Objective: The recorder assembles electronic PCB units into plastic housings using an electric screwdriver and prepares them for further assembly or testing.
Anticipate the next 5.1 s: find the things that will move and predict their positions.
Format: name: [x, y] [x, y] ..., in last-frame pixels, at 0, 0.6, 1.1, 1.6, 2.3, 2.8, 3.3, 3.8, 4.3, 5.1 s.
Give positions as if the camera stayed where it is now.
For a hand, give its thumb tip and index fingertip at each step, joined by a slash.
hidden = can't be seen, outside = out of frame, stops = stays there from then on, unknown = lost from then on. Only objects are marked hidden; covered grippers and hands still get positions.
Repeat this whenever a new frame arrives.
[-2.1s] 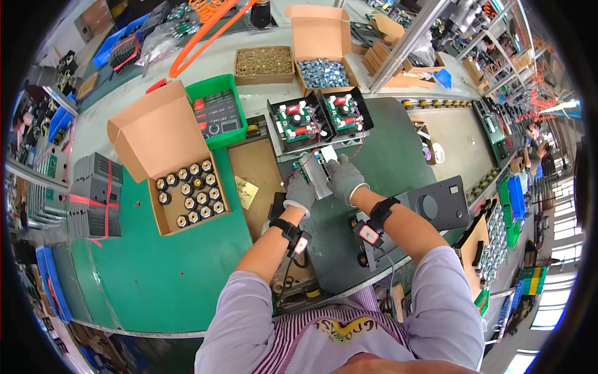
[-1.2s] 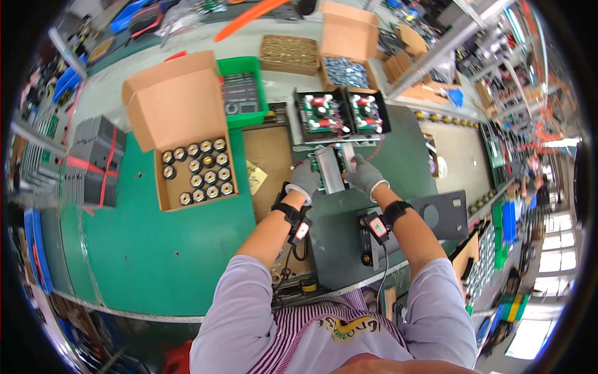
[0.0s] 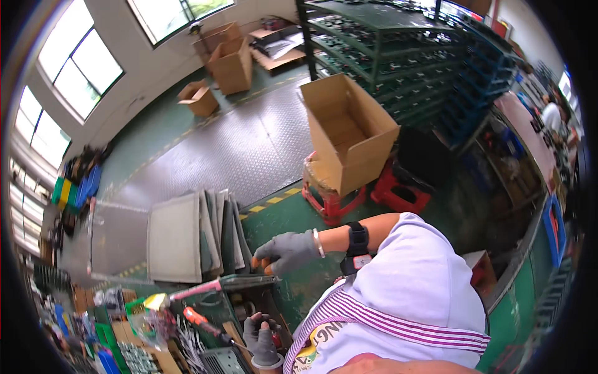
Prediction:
green display circuit board: hidden hidden [437, 13] [432, 15] [399, 21] [394, 14] [349, 4] [284, 277] outside outside
green display circuit board: hidden hidden hidden hidden [459, 18] [448, 23] [423, 37] [346, 89] [191, 332] [183, 343]
left hand: [264, 323]/[259, 316] [300, 232]/[303, 226] [366, 110]/[364, 107] [393, 41]/[392, 23] [405, 28]/[399, 17] [413, 27]/[408, 24] [374, 15]/[360, 5] [323, 267]/[301, 273] outside [209, 361]/[198, 368]
right hand: [271, 274]/[262, 265] [435, 146]/[436, 140] [462, 42]/[463, 42] [436, 16]/[437, 13] [409, 20]/[408, 19] [457, 40]/[457, 40] [429, 17]/[423, 9] [366, 95]/[351, 87] [203, 318]/[197, 323] [195, 363]/[194, 364]

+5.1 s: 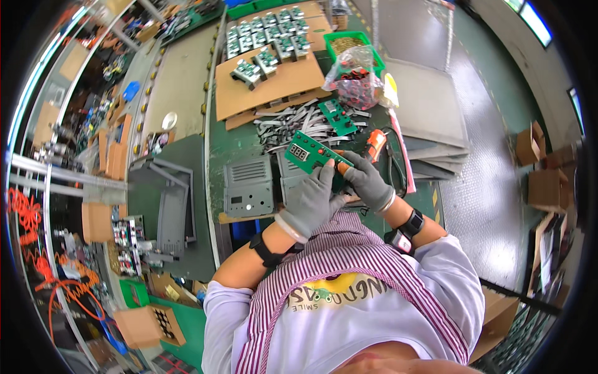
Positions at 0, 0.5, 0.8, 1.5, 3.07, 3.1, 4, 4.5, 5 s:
green display circuit board: [316, 157] [326, 226] [284, 185] [265, 177] [258, 200] [257, 200] [239, 202] stops
green display circuit board: [337, 117] [337, 117] [337, 117] [337, 117] [337, 117] [337, 117] [283, 212] [269, 176] [275, 181]
dark-handled pliers: [394, 166] [394, 166] [392, 159] [305, 202] hidden hidden [278, 190] [307, 206] [298, 211]
left hand: [345, 194]/[329, 167] [312, 210]/[334, 227] [261, 177]/[302, 180] [243, 172]/[286, 168] [255, 216]/[258, 196] [255, 217]/[258, 197] [244, 197]/[282, 212] [230, 179]/[265, 172] [232, 182]/[276, 174]
right hand: [340, 168]/[331, 156] [351, 214]/[331, 196] [383, 170]/[396, 151] [332, 197]/[307, 179] [359, 164]/[363, 153] [359, 157]/[364, 149] [289, 194]/[275, 180] [315, 224]/[309, 210] [319, 202]/[297, 181]

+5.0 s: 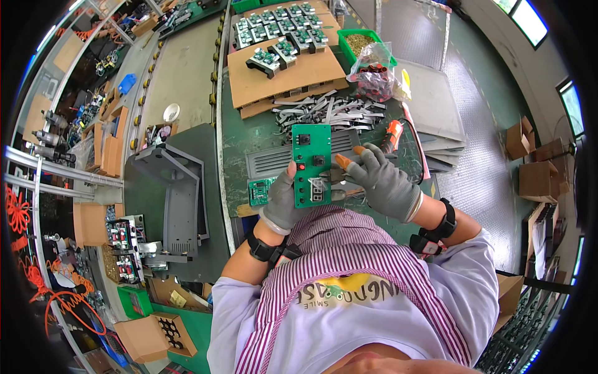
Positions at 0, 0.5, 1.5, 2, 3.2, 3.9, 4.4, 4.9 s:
green display circuit board: [312, 165] [307, 151] [346, 173] [340, 172] stops
orange electric screwdriver: [391, 140] [391, 140] [391, 140] [391, 140] [474, 146] [511, 213] [478, 218] [468, 193]
dark-handled pliers: [349, 190] hidden hidden hidden [404, 160] stops
left hand: [288, 159]/[328, 153] [293, 142]/[318, 141] [344, 191]/[345, 167] [237, 247]/[225, 248] [215, 190]/[218, 192] [218, 212]/[219, 209] [208, 205]/[209, 204] [219, 188]/[222, 188]
right hand: [365, 183]/[346, 161] [376, 204]/[349, 195] [419, 125]/[422, 115] [406, 162]/[410, 146] [481, 132]/[480, 128] [524, 195]/[518, 172] [468, 199]/[480, 172] [470, 190]/[470, 165]

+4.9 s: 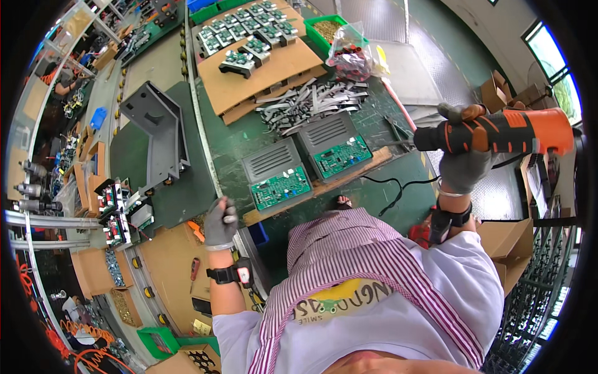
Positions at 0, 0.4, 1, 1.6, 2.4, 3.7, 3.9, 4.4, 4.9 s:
orange electric screwdriver: [495, 134] [468, 123] [448, 97] [308, 76] [428, 89] [391, 89] [421, 85] [441, 103] [428, 112]
left hand: [219, 201]/[223, 200] [347, 152]/[353, 153] [353, 139]/[358, 150] [285, 145]/[300, 152] [343, 146]/[346, 147] [342, 145]/[347, 147] [346, 145]/[349, 148] [349, 147]/[354, 146] [332, 151]/[337, 150]
right hand: [486, 136]/[478, 115] [441, 128]/[428, 112] [424, 109]/[412, 94] [311, 77]/[292, 72] [392, 102]/[392, 98] [364, 113]/[367, 106] [382, 107]/[383, 97] [408, 110]/[403, 104] [394, 128]/[396, 122]

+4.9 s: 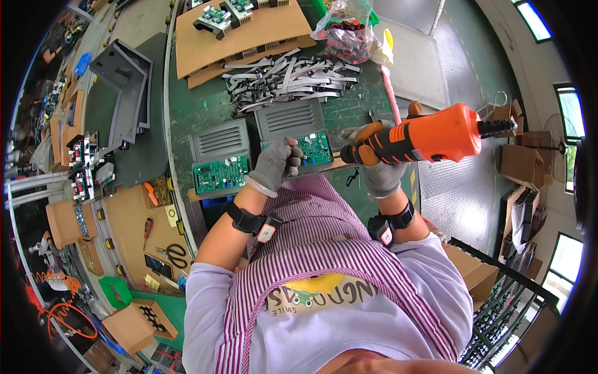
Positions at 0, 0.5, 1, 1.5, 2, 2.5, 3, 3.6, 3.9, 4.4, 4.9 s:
orange electric screwdriver: [416, 138] [395, 130] [415, 120] [380, 123] [298, 93] [268, 87] [309, 120] [313, 126] [301, 131] [285, 118] [286, 160]
left hand: [288, 144]/[294, 144] [292, 141]/[297, 143] [292, 146]/[295, 145] [274, 149]/[282, 158] [259, 175]/[264, 177] [260, 177]/[264, 175] [252, 169]/[260, 173] [263, 192]/[269, 187] [259, 193]/[268, 197] [250, 188]/[257, 185] [244, 178]/[250, 182]
right hand: [357, 150]/[363, 143] [340, 150]/[346, 143] [344, 137]/[349, 126] [317, 144]/[316, 116] [255, 132]/[258, 124] [238, 134]/[242, 104] [250, 163]/[255, 143] [263, 160]/[264, 154] [256, 168]/[257, 159] [249, 164]/[249, 151] [235, 190]/[238, 173]

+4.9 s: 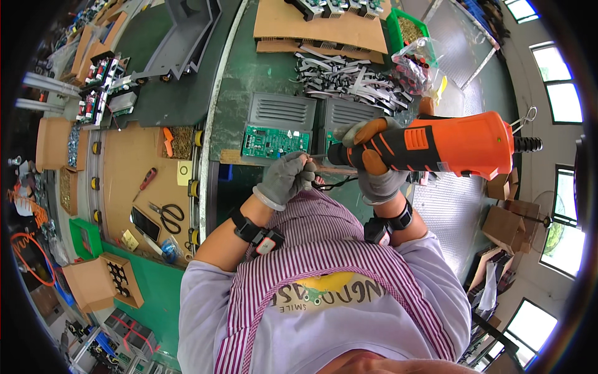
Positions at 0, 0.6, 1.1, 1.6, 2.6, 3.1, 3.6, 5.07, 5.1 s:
orange electric screwdriver: [425, 146] [420, 136] [407, 131] [380, 104] [402, 100] [432, 102] [409, 136] [349, 107] [344, 104]
left hand: [302, 155]/[308, 161] [295, 148]/[301, 159] [294, 148]/[299, 159] [275, 125]/[279, 130] [285, 131]/[286, 137] [296, 140]/[299, 148] [274, 137]/[278, 141] [254, 133]/[262, 141] [251, 132]/[260, 142]
right hand: [362, 155]/[364, 142] [360, 148]/[361, 132] [336, 139]/[344, 129] [321, 119]/[328, 114] [334, 112]/[339, 102] [380, 117]/[374, 105] [339, 141]/[347, 132] [268, 122]/[277, 107] [263, 124]/[273, 108]

